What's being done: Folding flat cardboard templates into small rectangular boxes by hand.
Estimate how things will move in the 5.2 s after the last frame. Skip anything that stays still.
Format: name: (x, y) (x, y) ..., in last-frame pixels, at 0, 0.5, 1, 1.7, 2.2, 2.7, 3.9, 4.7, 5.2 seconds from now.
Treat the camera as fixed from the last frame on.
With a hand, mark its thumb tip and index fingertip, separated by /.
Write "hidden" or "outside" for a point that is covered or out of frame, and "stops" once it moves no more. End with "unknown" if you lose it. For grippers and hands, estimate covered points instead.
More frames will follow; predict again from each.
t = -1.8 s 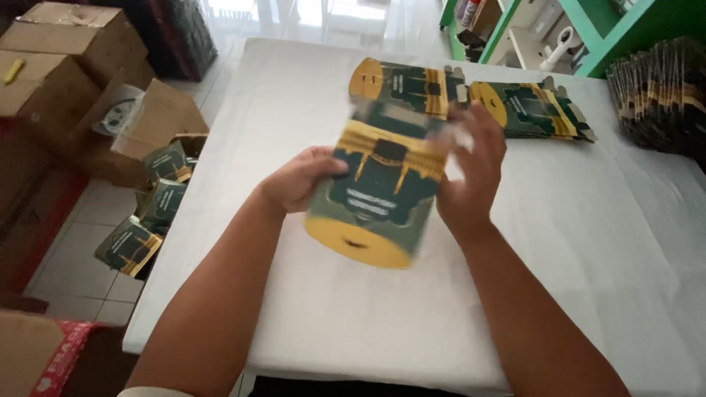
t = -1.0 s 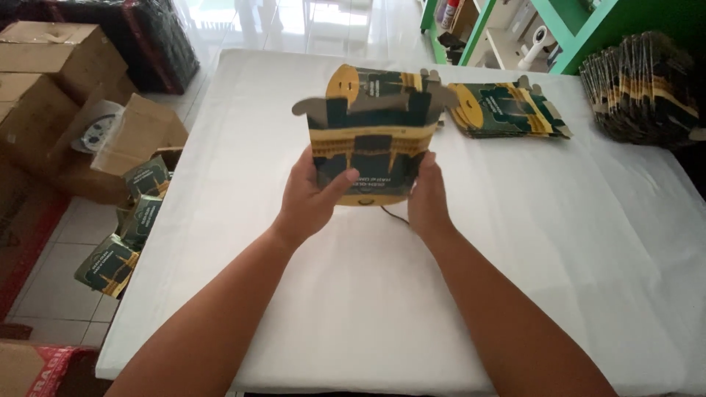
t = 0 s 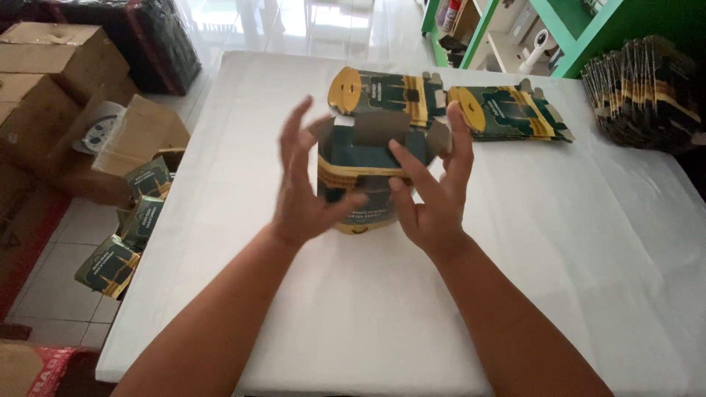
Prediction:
green and yellow cardboard box: (364, 174) (369, 177) (369, 173) (380, 163) (382, 163) (381, 161) (372, 172) (379, 154) (381, 171)
left hand: (372, 198)/(313, 128) (336, 174)/(350, 166) (328, 165)/(342, 162) (367, 198)/(372, 173) (372, 198)/(368, 182) (352, 198)/(326, 123) (367, 196)/(362, 183) (355, 177)/(340, 157) (359, 187)/(361, 168)
right hand: (399, 174)/(391, 147) (396, 176)/(384, 171) (411, 170)/(405, 164) (375, 197)/(395, 173) (371, 194)/(370, 179) (358, 224)/(398, 188) (386, 188)/(385, 181) (431, 197)/(443, 159) (373, 173)/(385, 172)

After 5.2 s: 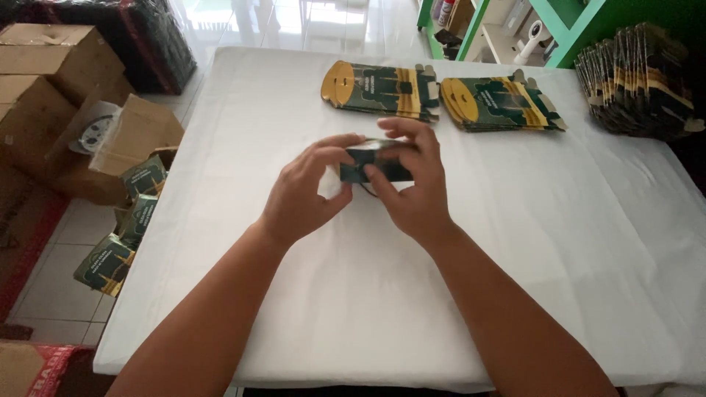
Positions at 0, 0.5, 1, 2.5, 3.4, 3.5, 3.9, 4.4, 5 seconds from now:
green and yellow cardboard box: (373, 163) (374, 165) (375, 163) (356, 166) (345, 155) (346, 156) (357, 144) (354, 146) (350, 157)
left hand: (352, 180)/(352, 160) (362, 185)/(347, 168) (363, 185)/(348, 169) (360, 183)/(361, 166) (351, 170)/(349, 164) (352, 169)/(349, 162) (338, 158)/(336, 135) (335, 156)/(333, 136) (379, 214)/(351, 139)
right hand: (365, 165)/(377, 164) (366, 164)/(378, 170) (367, 168)/(382, 177) (367, 172)/(361, 148) (359, 179)/(360, 157) (363, 176)/(364, 158) (382, 154)/(390, 134) (381, 156)/(391, 131) (353, 227)/(362, 153)

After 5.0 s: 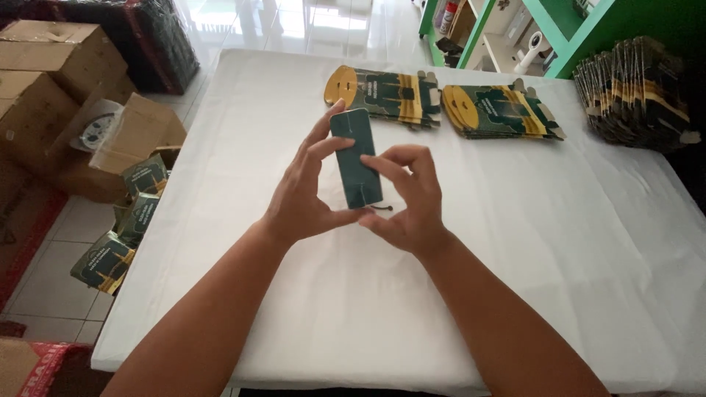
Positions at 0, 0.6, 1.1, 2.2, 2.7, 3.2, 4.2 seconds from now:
green and yellow cardboard box: (355, 160) (368, 176) (364, 169) (363, 172) (354, 146) (371, 118) (350, 158)
left hand: (382, 217)/(357, 142) (374, 218)/(369, 176) (376, 210)/(362, 165) (369, 199)/(350, 150) (347, 164)/(327, 125) (350, 163)/(315, 128) (375, 194)/(323, 109)
right hand: (357, 229)/(367, 156) (373, 187)/(391, 159) (369, 175)/(386, 153) (375, 190)/(383, 154) (379, 174)/(427, 116) (402, 136)/(417, 119) (399, 150)/(388, 144)

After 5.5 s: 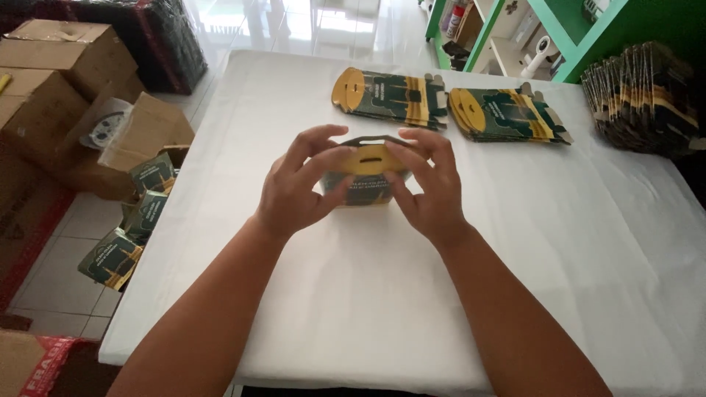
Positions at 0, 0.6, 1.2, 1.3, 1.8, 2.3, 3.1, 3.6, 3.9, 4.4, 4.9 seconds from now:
green and yellow cardboard box: (365, 172) (366, 170) (365, 168) (365, 170) (363, 174) (375, 173) (301, 121) (142, 198) hidden hidden hidden
left hand: (354, 178)/(355, 158) (352, 169)/(347, 150) (353, 167)/(343, 123) (347, 163)/(345, 149) (363, 167)/(366, 148) (367, 163)/(368, 148) (290, 160)/(269, 136) (106, 165)/(40, 176) (236, 109)/(176, 78) (365, 181)/(363, 166) (365, 181)/(361, 163)
right hand: (385, 170)/(385, 145) (388, 172)/(396, 142) (386, 171)/(395, 136) (389, 169)/(399, 155) (364, 174)/(364, 138) (403, 167)/(409, 153) (395, 167)/(434, 116) (380, 182)/(398, 142) (365, 199)/(376, 188) (403, 177)/(399, 172) (506, 119)/(523, 116)

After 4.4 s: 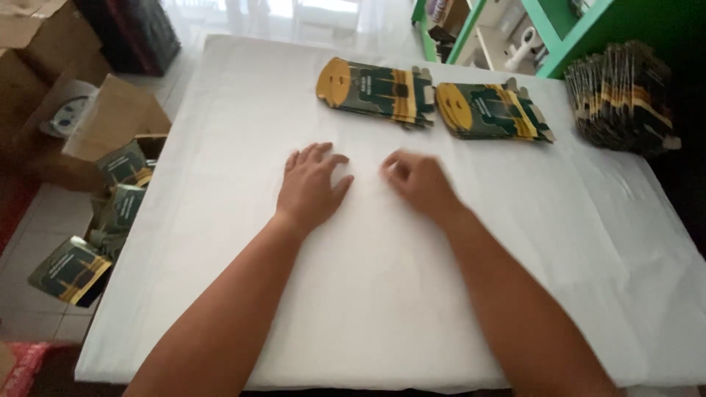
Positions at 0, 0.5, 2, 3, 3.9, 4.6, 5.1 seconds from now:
green and yellow cardboard box: (492, 110) (489, 109) (372, 156) (375, 164) (371, 177) (367, 167) (372, 164)
left hand: (349, 178)/(347, 162) (350, 179)/(345, 160) (379, 192)/(346, 140) (397, 208)/(351, 113) (346, 176)/(356, 167) (356, 187)/(371, 168) (362, 187)/(368, 172)
right hand: (388, 174)/(384, 168) (489, 114)/(506, 112) (400, 165)/(405, 128) (393, 181)/(411, 144) (410, 177)/(401, 168) (367, 207)/(386, 175) (369, 195)/(374, 175)

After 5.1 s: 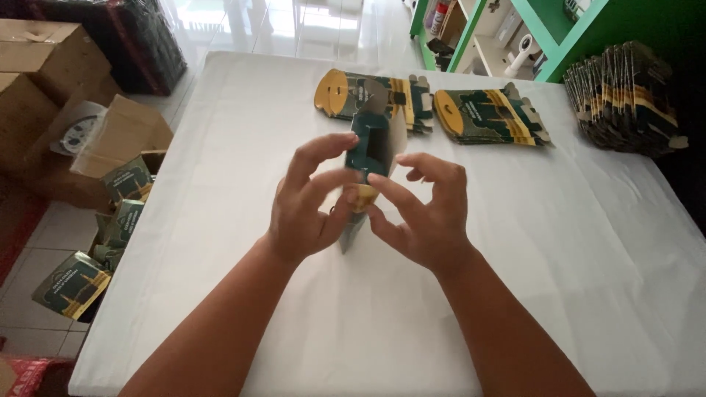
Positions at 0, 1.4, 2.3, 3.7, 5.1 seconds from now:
green and yellow cardboard box: (367, 168) (381, 177) (369, 176) (377, 171) (384, 171)
left hand: (356, 190)/(362, 174) (376, 204)/(372, 172) (380, 215)/(373, 204) (363, 187)/(355, 172) (368, 196)/(341, 193)
right hand: (365, 200)/(370, 179) (398, 168)/(390, 149) (379, 205)/(382, 197) (391, 175)/(387, 177) (407, 185)/(385, 165)

